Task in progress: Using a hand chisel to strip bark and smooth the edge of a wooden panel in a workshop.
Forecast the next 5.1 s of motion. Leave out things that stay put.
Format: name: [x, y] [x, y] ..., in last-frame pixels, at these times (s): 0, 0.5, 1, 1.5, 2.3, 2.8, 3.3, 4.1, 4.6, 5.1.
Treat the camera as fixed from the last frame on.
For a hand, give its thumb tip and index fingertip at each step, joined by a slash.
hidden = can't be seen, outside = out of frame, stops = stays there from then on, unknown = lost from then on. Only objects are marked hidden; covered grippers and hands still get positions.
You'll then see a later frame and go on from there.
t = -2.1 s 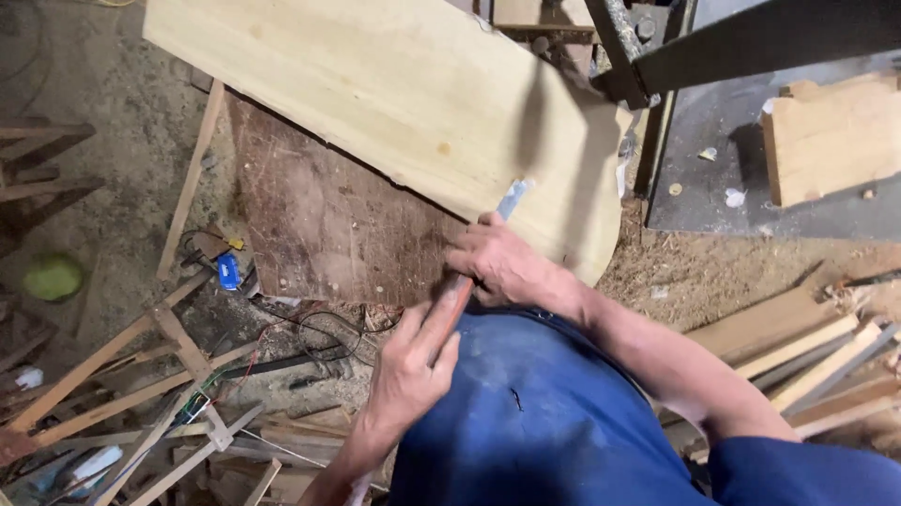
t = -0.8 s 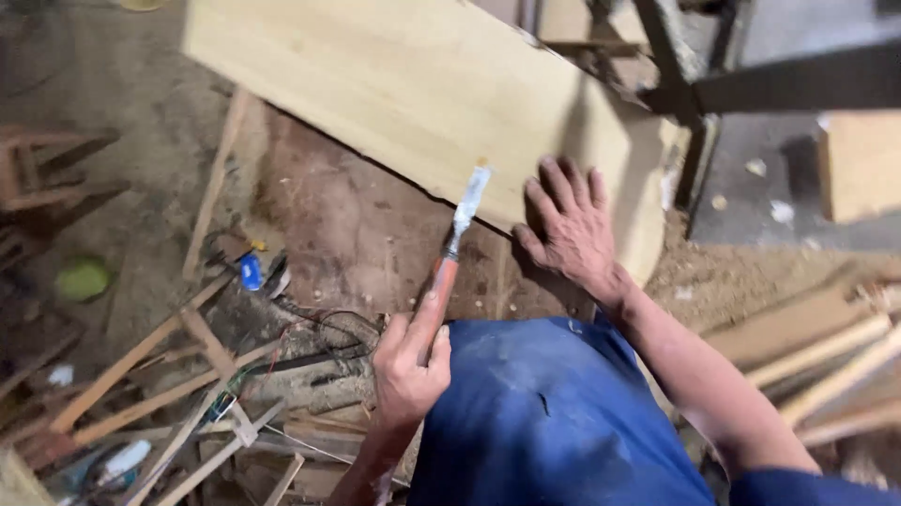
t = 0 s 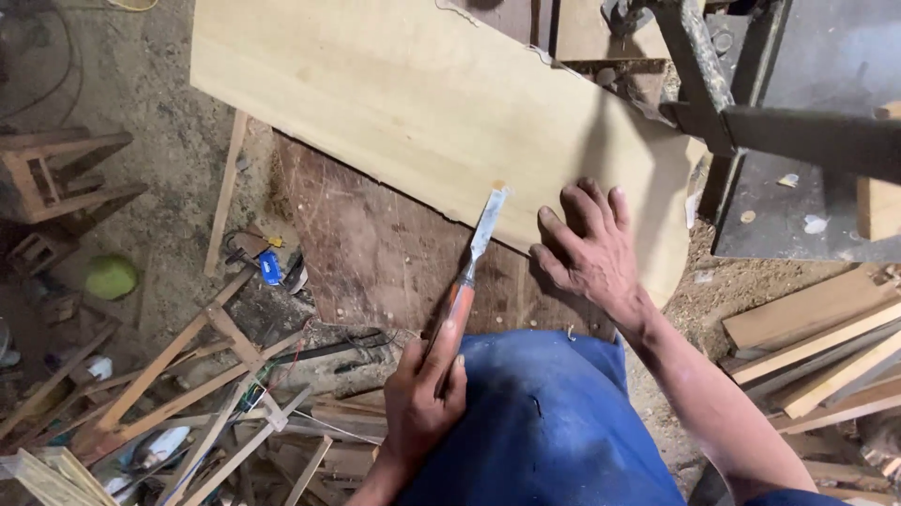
wooden-handled chisel: [466, 281] [443, 297] [455, 269] [453, 277] [451, 279] [458, 277] [460, 277] [456, 282] [458, 271] [459, 282]
left hand: [454, 360]/[450, 322] [418, 356]/[437, 322] [437, 344]/[437, 311] [428, 349]/[440, 303] [434, 357]/[432, 320] [441, 356]/[438, 322] [447, 357]/[445, 320] [445, 346]/[447, 318] [445, 342]/[447, 313] [415, 462]/[403, 412]
right hand: [536, 249]/[545, 213] [537, 250]/[544, 214] [536, 246]/[545, 214] [534, 246]/[545, 216] [529, 243]/[543, 212] [440, 291]/[446, 281] [443, 290]/[461, 285] [437, 289]/[462, 283] [438, 281]/[461, 277] [442, 281]/[462, 270]

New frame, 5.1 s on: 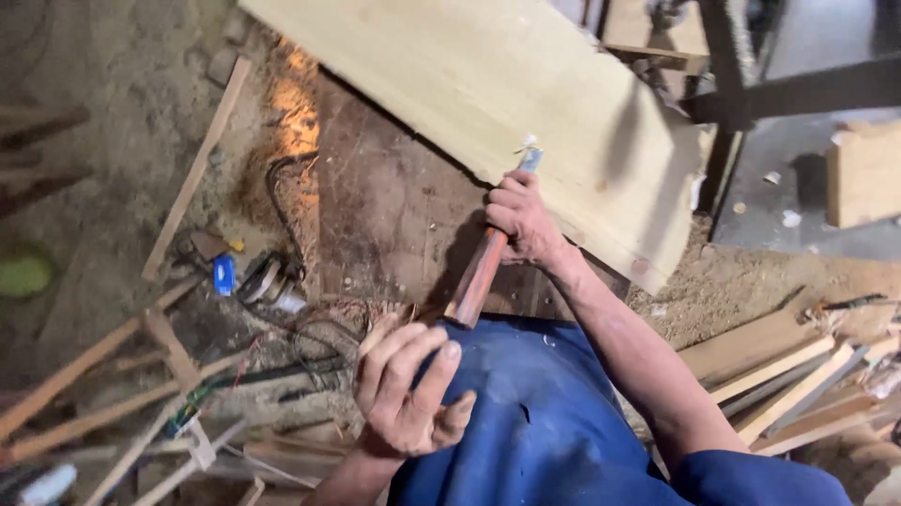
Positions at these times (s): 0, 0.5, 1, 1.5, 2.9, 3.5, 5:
wooden-handled chisel: [496, 236] [477, 247] [487, 219] [489, 194] [414, 298] [483, 349] [447, 377]
long pale wooden panel: [481, 91] [481, 91] [481, 91] [481, 91] [464, 140] [467, 222] [563, 236]
left hand: [490, 366]/[477, 316] [470, 295]/[476, 262] [469, 275]/[480, 250] [478, 248]/[495, 220] [447, 354]/[437, 339] [486, 404]/[478, 390] [441, 425]/[442, 393]
right hand: [482, 231]/[497, 226] [456, 252]/[474, 243] [469, 225]/[485, 229] [479, 202]/[491, 195] [525, 192]/[570, 143] [519, 304]/[555, 270] [503, 373]/[513, 352]

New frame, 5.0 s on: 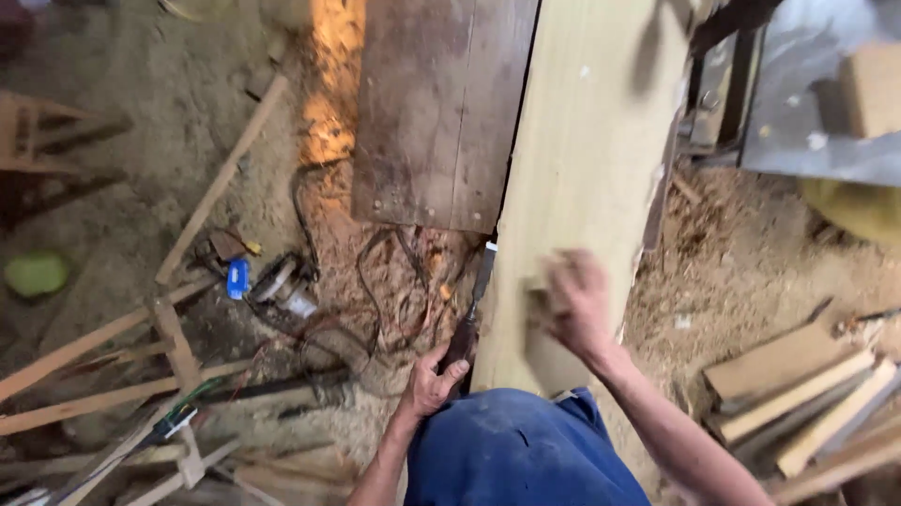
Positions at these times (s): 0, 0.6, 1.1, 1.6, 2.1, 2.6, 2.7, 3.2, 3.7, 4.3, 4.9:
wooden-handled chisel: [472, 315] [472, 294] [474, 296] [477, 291] [475, 292] [478, 288] [472, 284] [489, 224] [492, 222] [491, 214] [503, 144]
left hand: [465, 360]/[464, 337] [458, 334]/[453, 308] [459, 336]/[457, 307] [464, 325]/[463, 298] [461, 331]/[458, 303] [468, 315]/[467, 288] [466, 315]/[464, 287] [474, 277]/[470, 251] [477, 279]/[472, 254] [474, 259]/[470, 234] [489, 193]/[484, 167]
right hand: [535, 286]/[545, 263] [468, 320]/[454, 292] [472, 324]/[455, 296] [475, 310]/[461, 286] [482, 324]/[459, 296] [484, 298]/[461, 271] [483, 309]/[460, 281] [491, 256]/[478, 223] [498, 265]/[479, 224] [500, 241]/[476, 194] [517, 163]/[491, 121]

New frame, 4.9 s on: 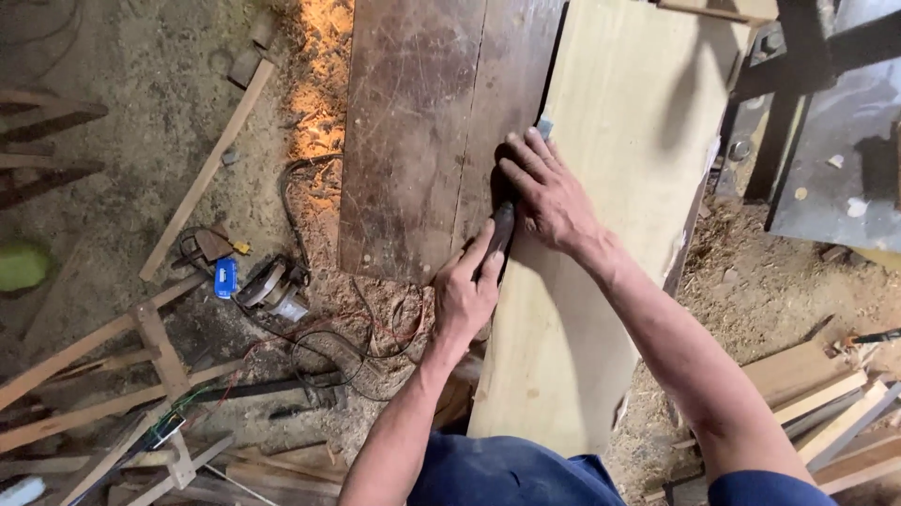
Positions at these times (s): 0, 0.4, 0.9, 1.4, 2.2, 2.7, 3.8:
wooden-handled chisel: [512, 197] [517, 184] [422, 231] [447, 446] [446, 444] [430, 451] [445, 423]
left hand: [495, 257]/[491, 227] [497, 243]/[494, 215] [420, 315]/[397, 280] [422, 490]/[421, 466] [424, 483]/[419, 463] [423, 477]/[424, 454] [430, 463]/[432, 443]
right hand: [527, 211]/[500, 167] [528, 191]/[504, 151] [487, 249]/[488, 205] [597, 223]/[627, 177] [594, 226]/[627, 180] [444, 423]/[425, 406] [391, 499]/[378, 480]

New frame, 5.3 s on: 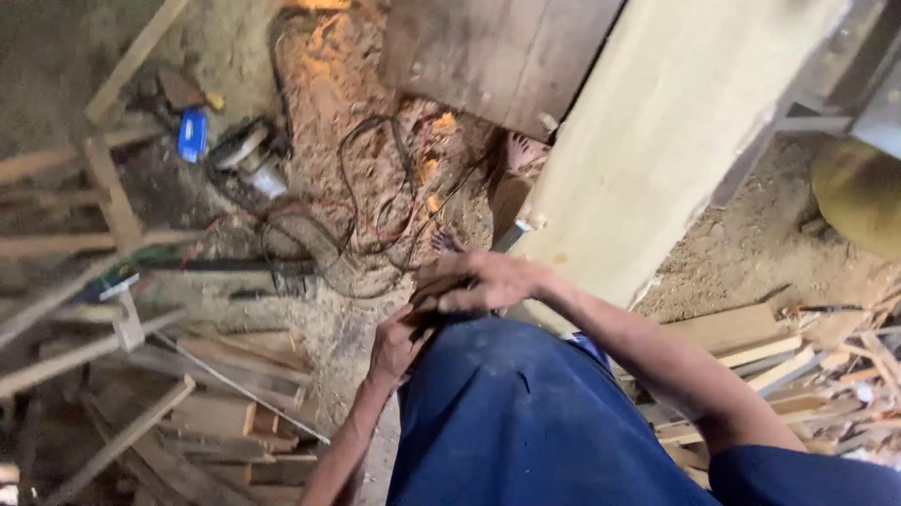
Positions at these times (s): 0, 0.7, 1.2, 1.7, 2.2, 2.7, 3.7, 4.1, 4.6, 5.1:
wooden-handled chisel: [465, 284] [444, 305] [468, 269] [371, 233] [427, 268] [488, 189] [268, 209] [353, 251] [428, 210] [691, 16]
long pale wooden panel: [670, 105] [670, 105] [670, 105] [670, 105] [651, 120] [618, 134] [535, 171] [571, 139] [601, 145] [593, 144]
left hand: [434, 333]/[428, 328] [417, 353]/[413, 334] [434, 319]/[429, 307] [373, 290]/[352, 265] [409, 317]/[397, 287] [468, 269]/[465, 260] [362, 248]/[339, 230] [363, 250]/[376, 261] [442, 275]/[434, 266] [667, 76]/[663, 30]
right hand: [432, 317]/[420, 313] [420, 338]/[405, 326] [438, 309]/[417, 293] [426, 303]/[412, 284] [669, 242]/[682, 239] [689, 252]/[669, 258] [620, 7]/[642, 4] [618, 151]/[651, 108] [664, 154]/[694, 119] [658, 107]/[692, 60]

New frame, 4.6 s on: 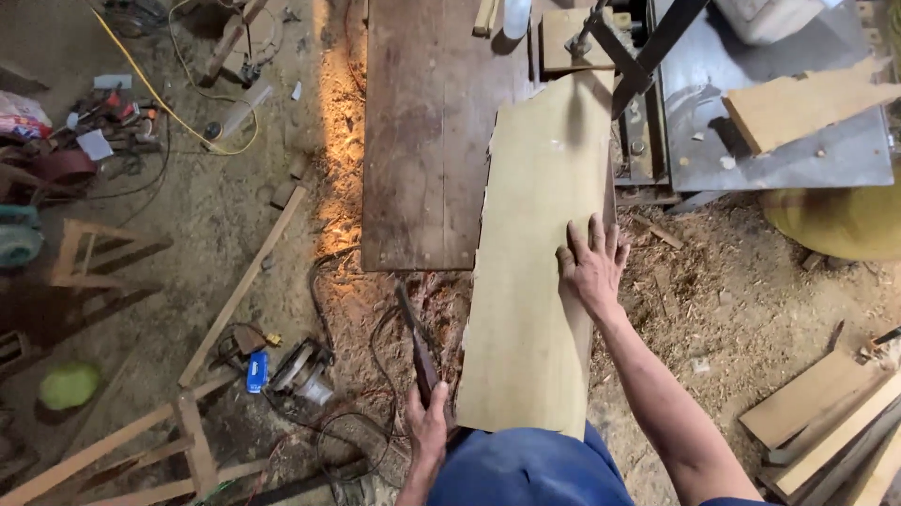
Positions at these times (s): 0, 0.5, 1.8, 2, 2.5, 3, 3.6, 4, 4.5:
wooden-handled chisel: [418, 340] [519, 175] [534, 165] [536, 155] [527, 169] [536, 152] stops
left hand: [440, 386]/[437, 384] [520, 206]/[511, 186] [531, 196]/[528, 173] [534, 188]/[530, 162] [516, 191]/[537, 208] [543, 164]/[547, 171] [535, 168]/[542, 178] [534, 160]/[547, 169] [541, 161]/[550, 173]
right hand: [560, 247]/[570, 221] [548, 223]/[550, 192] [530, 200]/[529, 176] [530, 190]/[531, 163] [534, 171]/[546, 158] [543, 145]/[536, 144] [534, 128]/[530, 121] [532, 141]/[525, 139] [533, 132]/[531, 131]

